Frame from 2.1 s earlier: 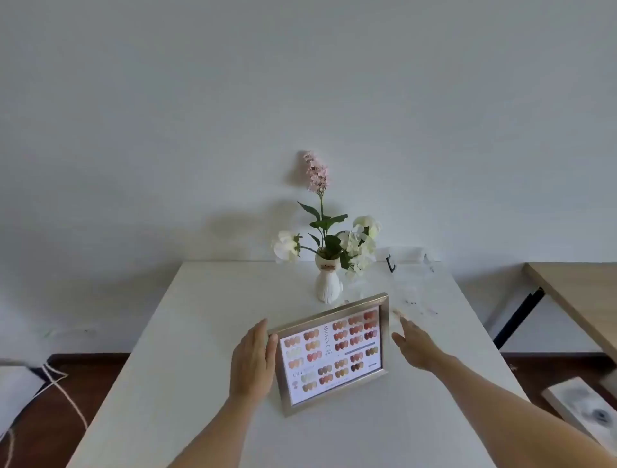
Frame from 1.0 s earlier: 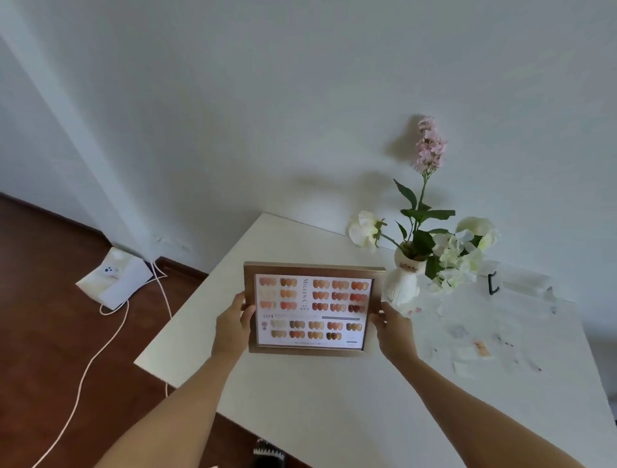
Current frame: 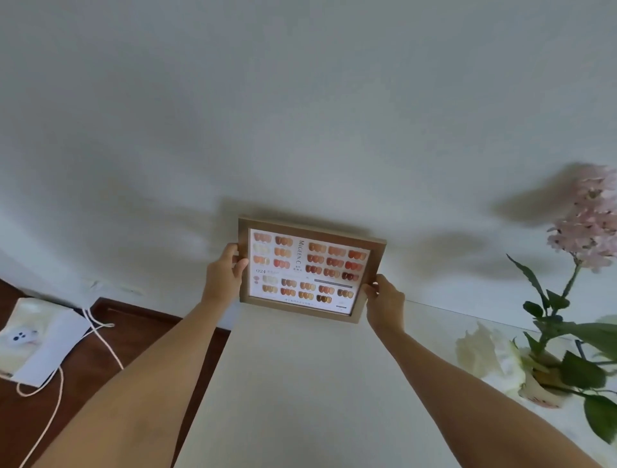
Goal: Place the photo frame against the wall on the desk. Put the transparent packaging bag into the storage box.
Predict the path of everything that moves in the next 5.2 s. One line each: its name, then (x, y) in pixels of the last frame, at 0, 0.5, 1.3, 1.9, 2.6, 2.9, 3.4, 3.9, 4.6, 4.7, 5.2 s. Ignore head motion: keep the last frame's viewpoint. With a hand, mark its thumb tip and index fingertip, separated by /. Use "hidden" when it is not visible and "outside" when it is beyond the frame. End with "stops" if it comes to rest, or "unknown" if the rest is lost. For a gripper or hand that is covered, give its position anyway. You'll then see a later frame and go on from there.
photo frame with nail color chart: (307, 270) (310, 254) stops
clear bag with white beads: (536, 402) (536, 402) (536, 402) (536, 402) (536, 402) (536, 402) (536, 402) (536, 402) (536, 402) (536, 402) (556, 413)
left hand: (246, 257)/(243, 251) (256, 241)/(252, 235) (258, 280)/(236, 255) (416, 448)/(394, 418) outside outside outside outside outside/(613, 346) outside/(608, 347) (591, 442)/(557, 389)
right hand: (371, 285)/(365, 284) (372, 273)/(369, 272) (375, 298)/(387, 288) outside outside outside outside outside outside outside outside

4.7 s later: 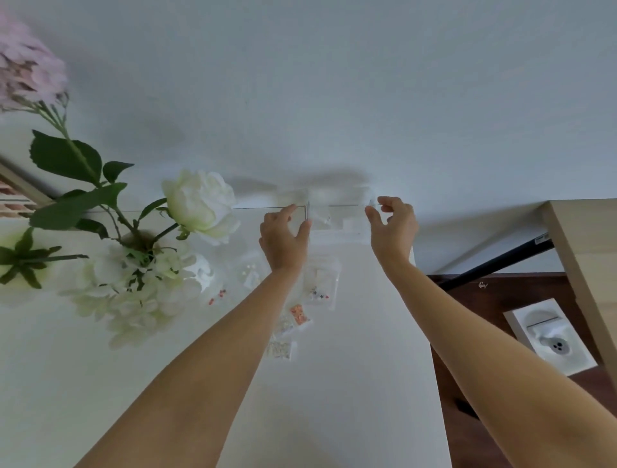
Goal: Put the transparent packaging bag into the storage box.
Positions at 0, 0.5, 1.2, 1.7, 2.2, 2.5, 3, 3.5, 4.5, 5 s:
clear bag with white beads: (251, 274) (265, 281) (305, 260) (336, 204) (339, 216) (330, 225) hidden hidden hidden hidden
clear bag with dark beads: (321, 288) (321, 291) (363, 265) (380, 209) (350, 206) (337, 221) stops
small bag of bluish beads: (285, 325) (285, 325) (285, 325) (285, 325) (285, 325) (285, 325) (285, 325) (294, 351) hidden hidden
small bag of orange beads: (299, 315) (299, 315) (299, 315) (299, 315) (299, 315) (299, 315) (313, 338) (323, 346) (301, 345) (300, 347)
clear bag with red beads: (218, 296) (218, 296) (218, 296) (218, 296) (218, 296) (218, 296) (218, 296) (218, 296) (232, 304) (248, 304)
left hand: (308, 219)/(296, 206) (286, 299)/(263, 259) (293, 250)/(290, 248) (320, 202)/(317, 199) (324, 213)/(319, 207) (302, 237)/(297, 226) (297, 361)/(271, 345) (282, 369)/(276, 362) (238, 319)/(215, 302) (250, 321)/(240, 320)
right hand: (370, 208)/(378, 201) (322, 305)/(325, 260) (381, 255)/(390, 277) (400, 207)/(408, 214) (374, 206)/(374, 206) (364, 217)/(366, 211) (317, 344)/(316, 323) (328, 348)/(330, 347) (305, 350)/(304, 326) (303, 347)/(308, 341)

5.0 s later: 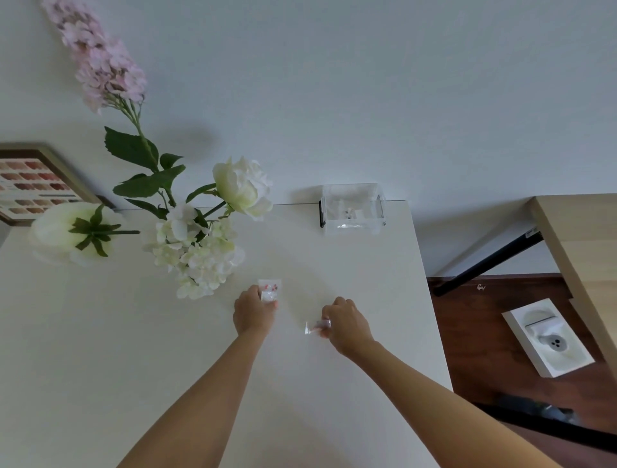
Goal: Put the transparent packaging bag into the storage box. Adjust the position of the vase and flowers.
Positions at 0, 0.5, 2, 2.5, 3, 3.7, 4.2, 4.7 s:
white ceramic vase: (218, 259) (218, 259) (218, 259) (218, 259) (218, 259) (216, 255) (213, 237) (208, 225)
bunch of pink and white flowers: (169, 191) (169, 191) (169, 191) (169, 191) (169, 191) (172, 187) (178, 174) (178, 163)
small bag of orange beads: (318, 327) (381, 257) (362, 213) stops
clear bag with red beads: (269, 290) (308, 235) hidden hidden hidden hidden hidden hidden
left hand: (273, 302)/(264, 301) (299, 244)/(299, 248) (352, 219)/(319, 195) (298, 289)/(275, 274) (182, 314)/(171, 298) (196, 263)/(189, 250) (199, 243)/(194, 233) (198, 228)/(193, 218)
right hand: (322, 325)/(326, 320) (380, 264)/(386, 259) (371, 216)/(389, 200) (355, 246)/(367, 231) (254, 297)/(266, 283) (214, 270)/(247, 260) (215, 247)/(241, 240) (211, 234)/(244, 226)

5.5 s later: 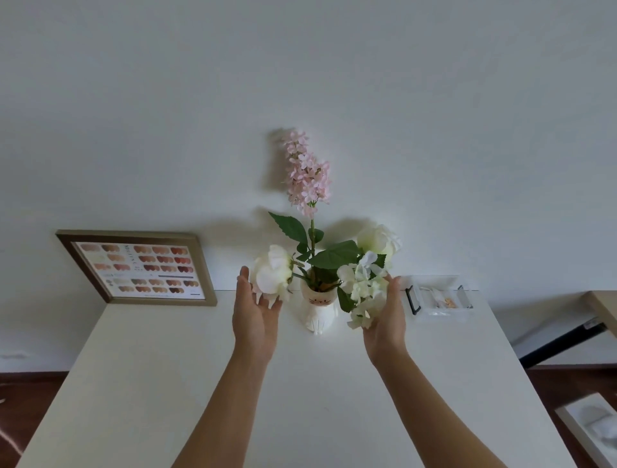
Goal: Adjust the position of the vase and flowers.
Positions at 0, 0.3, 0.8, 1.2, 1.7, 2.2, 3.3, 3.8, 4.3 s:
left hand: (244, 276)/(250, 265) (274, 266)/(268, 252) (276, 270)/(263, 254) (311, 218)/(300, 205) (321, 234)/(317, 230) (317, 240)/(314, 236) (253, 256)/(279, 248) (270, 278)/(251, 267) (259, 262)/(250, 252)
right hand: (394, 277)/(377, 271) (366, 264)/(367, 256) (369, 265)/(372, 254) (417, 232)/(402, 238) (356, 241)/(365, 225) (351, 239)/(367, 218) (395, 259)/(358, 261) (405, 263)/(392, 248) (390, 273)/(389, 254)

